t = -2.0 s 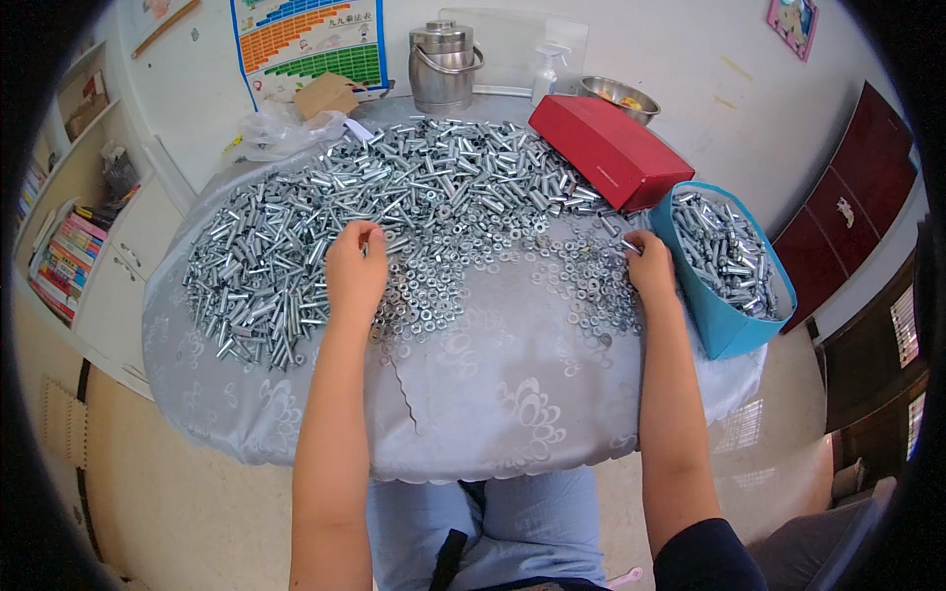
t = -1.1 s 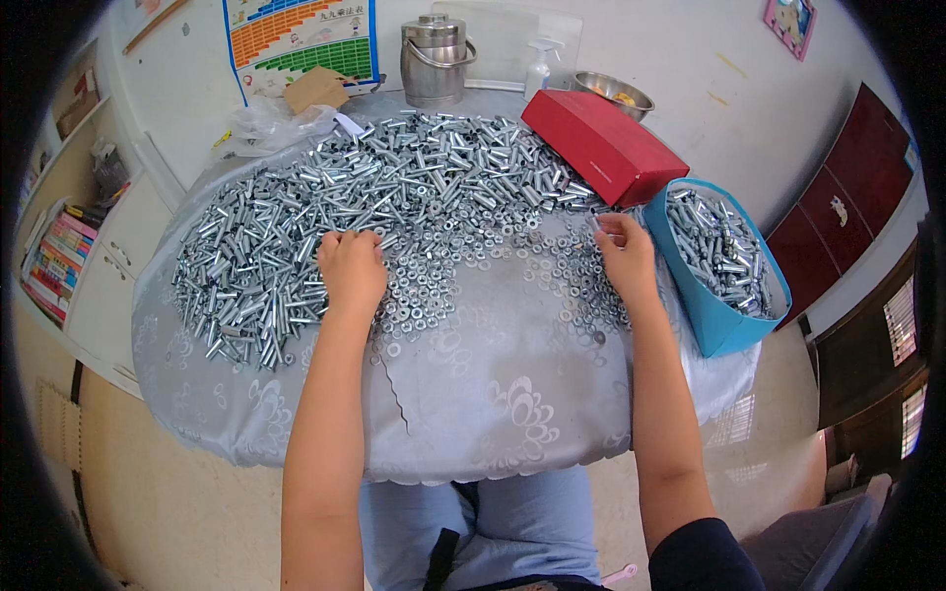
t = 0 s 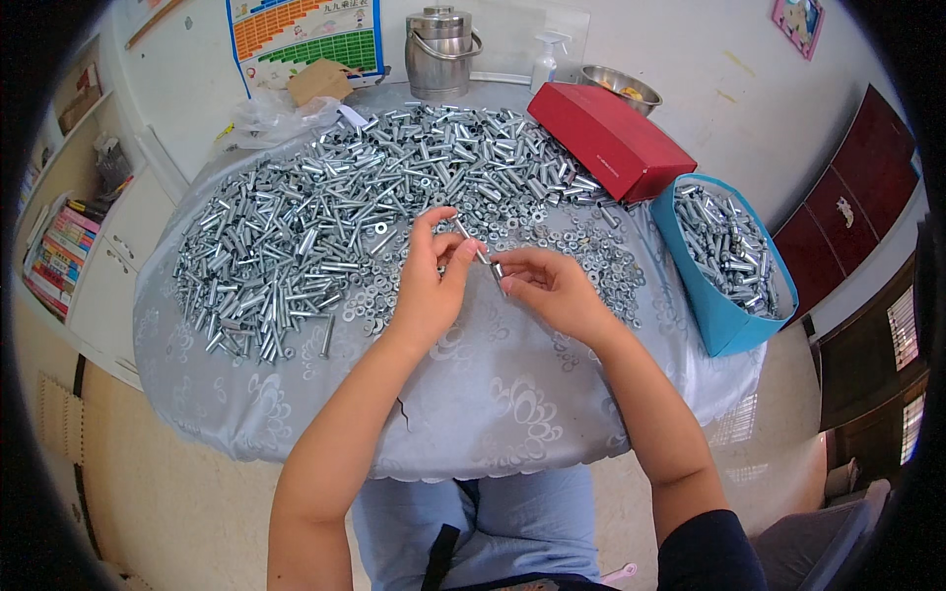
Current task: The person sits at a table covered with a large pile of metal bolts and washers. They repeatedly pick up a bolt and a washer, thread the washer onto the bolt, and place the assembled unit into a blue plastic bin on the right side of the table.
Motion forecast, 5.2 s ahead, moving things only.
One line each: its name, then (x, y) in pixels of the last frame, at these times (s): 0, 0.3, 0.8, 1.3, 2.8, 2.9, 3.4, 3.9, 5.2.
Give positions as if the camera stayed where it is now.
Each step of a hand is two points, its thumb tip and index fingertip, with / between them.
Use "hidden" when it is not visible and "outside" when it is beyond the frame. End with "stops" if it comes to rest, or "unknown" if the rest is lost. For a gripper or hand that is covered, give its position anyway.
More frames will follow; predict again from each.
steel bolt: (470, 239) (472, 243) (502, 259) (514, 269) (489, 251) (487, 249) (485, 249) (509, 265) (501, 273)
steel anchor sleeve: (497, 270) (492, 271) (516, 258) (523, 260) (481, 255) (479, 253) (478, 253) (500, 268) (495, 275)
flat steel washer: hidden hidden hidden hidden hidden hidden (537, 261) (520, 261) (510, 272)
left hand: (470, 244)/(457, 217) (479, 253)/(470, 225) (497, 261)/(505, 249) (497, 261)/(511, 266) (472, 235)/(455, 283) (469, 235)/(454, 281) (467, 233)/(449, 281) (491, 251)/(470, 292) (490, 245)/(464, 294)
right hand: (506, 285)/(497, 262) (505, 285)/(497, 264) (528, 259)/(528, 233) (538, 242)/(536, 234) (541, 276)/(543, 267) (541, 277)/(544, 267) (540, 269)/(544, 265) (524, 260)/(527, 259) (515, 278)/(520, 268)

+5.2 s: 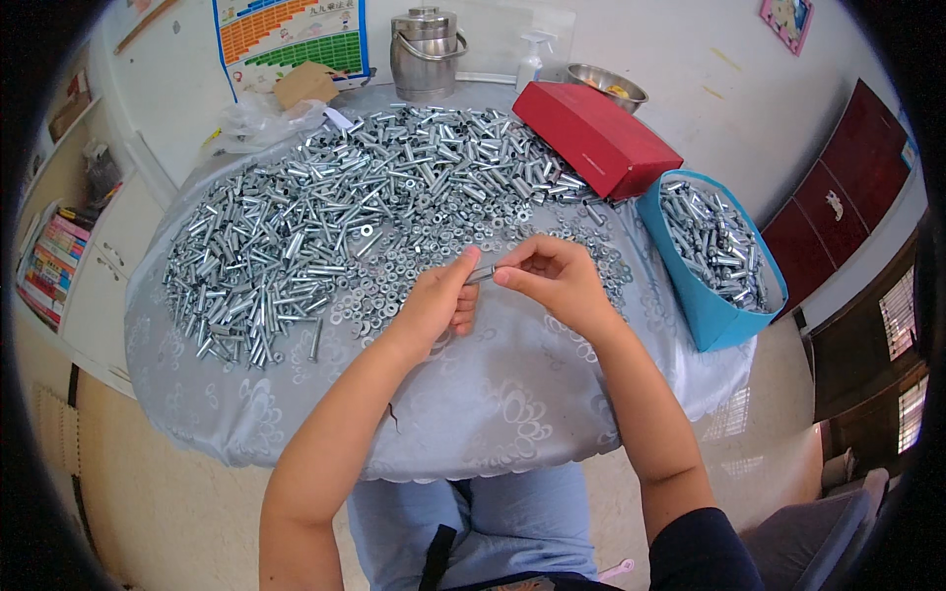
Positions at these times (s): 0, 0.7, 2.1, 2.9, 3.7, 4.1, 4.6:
steel hex nut: hidden hidden hidden (512, 236) (491, 257) (488, 259) (496, 274)
right hand: (499, 278)/(503, 268) (561, 265)/(561, 252) (557, 262)/(558, 256) (521, 246)/(515, 234) (501, 260)/(488, 250) (495, 269)/(484, 248) (503, 283)/(499, 268)

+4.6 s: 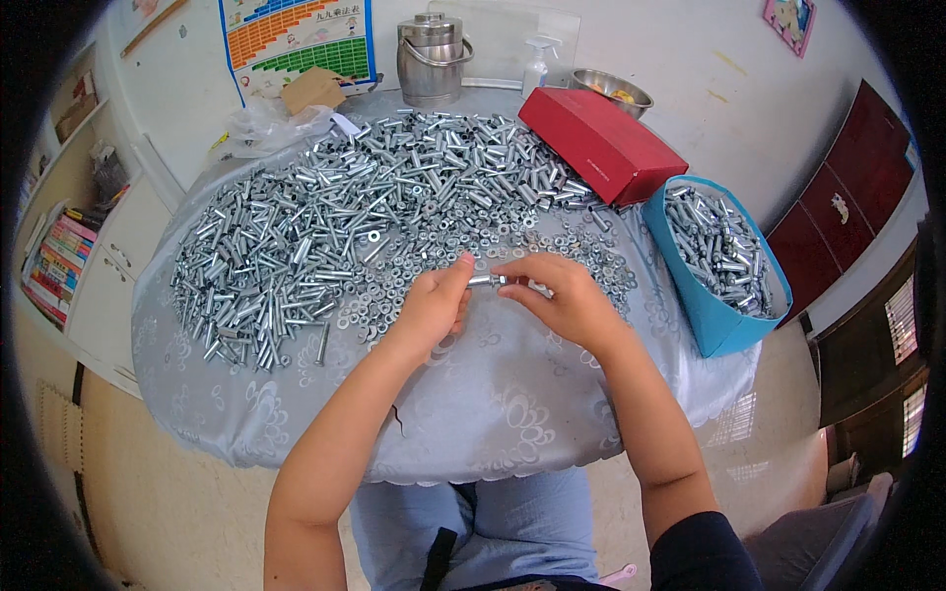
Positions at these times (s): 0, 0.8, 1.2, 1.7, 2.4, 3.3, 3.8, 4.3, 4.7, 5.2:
steel bolt: (486, 281) (488, 279) (495, 288) (492, 292) (497, 293) (499, 296) (491, 296) (497, 300) (497, 296) (502, 288)
steel anchor sleeve: (479, 281) (481, 280) (489, 288) (489, 292) (490, 293) (492, 295) (488, 296) (491, 298) (492, 294) (496, 288)
flat steel washer: (494, 281) (494, 279) (501, 288) (501, 290) (503, 293) (505, 296) (505, 298) (505, 300) (504, 297) (509, 288)
steel hex nut: (503, 279) (503, 279) (506, 288) (505, 292) (509, 293) (512, 296) (511, 299) (511, 301) (509, 299) (514, 290)
left hand: (468, 252)/(462, 296) (473, 252)/(459, 297) (480, 261)/(469, 304) (482, 264)/(475, 306) (481, 264)/(468, 312) (485, 271)/(474, 310) (485, 267)/(477, 310) (488, 271)/(476, 316) (486, 270)/(475, 316) (481, 263)/(476, 305)
right hand: (509, 288)/(505, 274) (509, 294)/(507, 281) (507, 295)/(507, 274) (504, 298)/(510, 296) (503, 299)/(513, 296) (495, 301)/(513, 313) (499, 315)/(514, 316) (496, 308)/(510, 307) (491, 308)/(508, 307) (496, 301)/(521, 311)

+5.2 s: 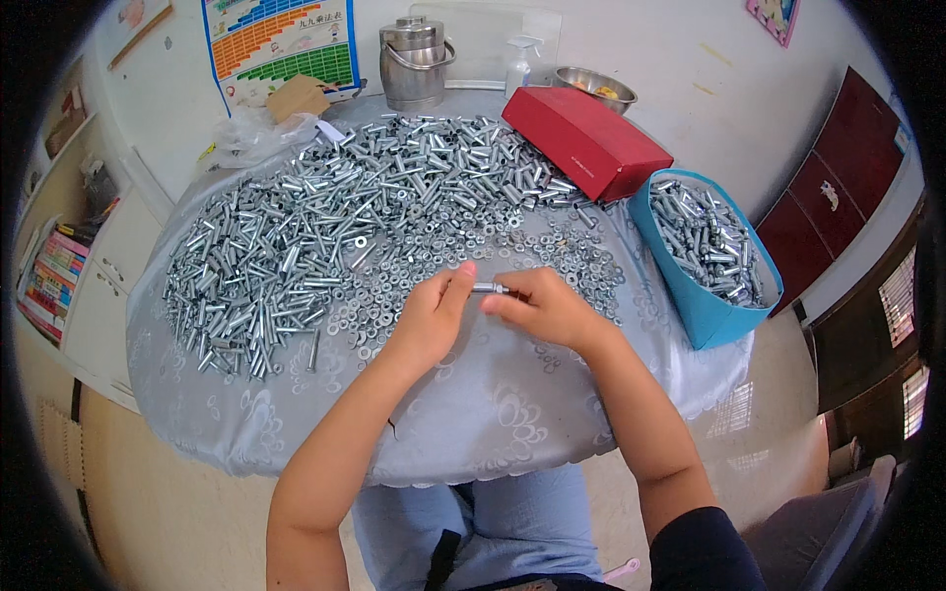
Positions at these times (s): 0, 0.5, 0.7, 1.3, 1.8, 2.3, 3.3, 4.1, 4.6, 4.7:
steel bolt: hidden hidden hidden hidden hidden hidden (322, 249) (470, 250) (480, 267) (487, 264)
steel anchor sleeve: hidden hidden hidden hidden hidden hidden (546, 217) (512, 256) (518, 268) (526, 264)
left hand: (467, 264)/(464, 306) (454, 270)/(443, 302) (452, 270)/(446, 311) (438, 264)/(439, 301) (349, 224)/(375, 262) (289, 230)/(280, 226) (357, 264)/(351, 262) (449, 259)/(447, 249) (467, 275)/(465, 263) (470, 277)/(471, 266)
right hand: (483, 301)/(509, 310) (477, 297)/(506, 337) (479, 296)/(498, 316) (501, 258)/(509, 298) (711, 208)/(678, 176) (610, 204)/(602, 207) (552, 229)/(560, 224) (504, 268)/(502, 247) stops

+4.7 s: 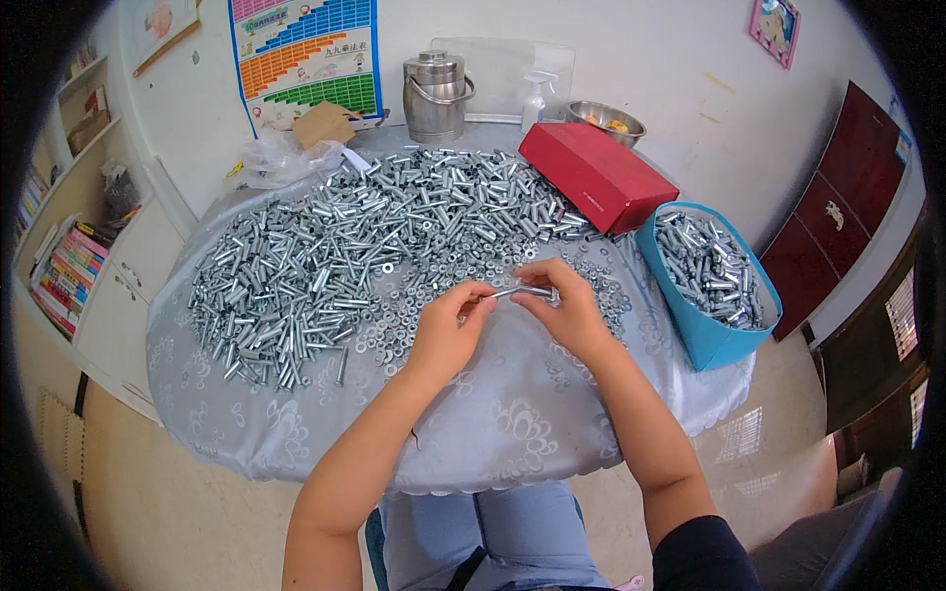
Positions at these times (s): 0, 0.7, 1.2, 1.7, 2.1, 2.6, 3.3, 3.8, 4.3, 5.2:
steel bolt: (504, 293) (505, 307) (502, 310) (479, 286) (482, 287) (496, 294) (510, 308) (515, 305) (509, 305) (488, 312)
steel anchor sleeve: (540, 293) (521, 306) (506, 304) (475, 291) (476, 292) (488, 298) (503, 312) (508, 309) (502, 307) (482, 315)
flat steel washer: hidden hidden hidden hidden hidden (550, 308) (522, 306) (525, 299) (518, 299) (492, 309)
left hand: (488, 304)/(489, 294) (501, 306)/(510, 310) (493, 290)/(503, 318) (462, 275)/(461, 319) (464, 274)/(461, 318) (476, 283)/(479, 324) (493, 294)/(482, 335) (495, 293)/(486, 336) (489, 288)/(477, 333) (478, 291)/(458, 334)
right hand: (516, 300)/(520, 271) (505, 320)/(502, 292) (520, 293)/(517, 285) (560, 311)/(561, 295) (569, 336)/(567, 322) (556, 317)/(558, 309) (531, 314)/(528, 306) (533, 301)/(528, 292) (524, 303)/(519, 295) (556, 310)/(551, 297)

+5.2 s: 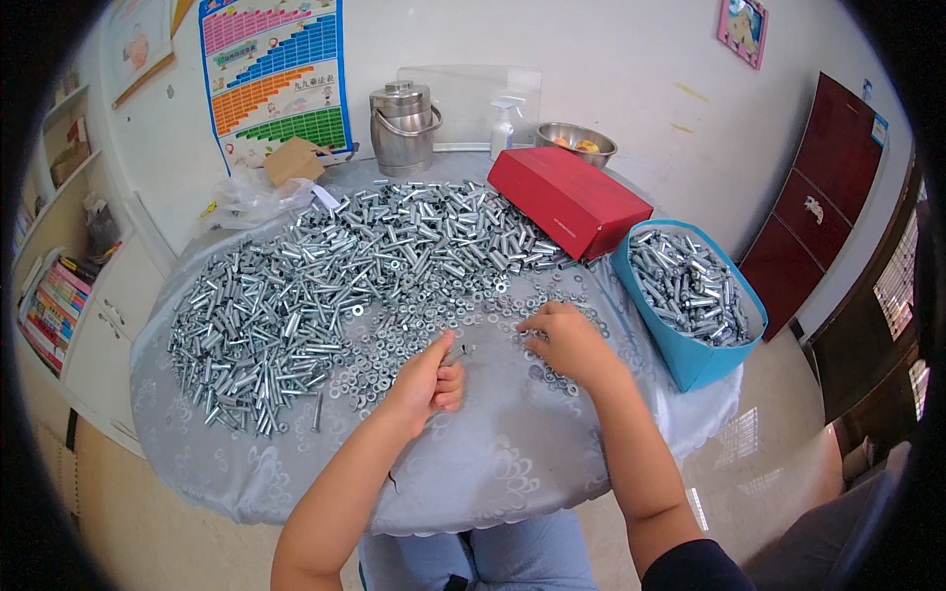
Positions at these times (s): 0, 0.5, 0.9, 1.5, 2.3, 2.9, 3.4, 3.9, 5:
steel hex nut: hidden hidden hidden hidden hidden hidden hidden (528, 329) (472, 345)
right hand: (532, 343)/(526, 330) (532, 339)/(525, 326) (531, 338)/(524, 327) (527, 343)/(523, 336) (491, 351)/(488, 342) (483, 358)/(482, 349) (527, 321)/(528, 314) (531, 336)/(529, 324) (482, 350)/(470, 340)

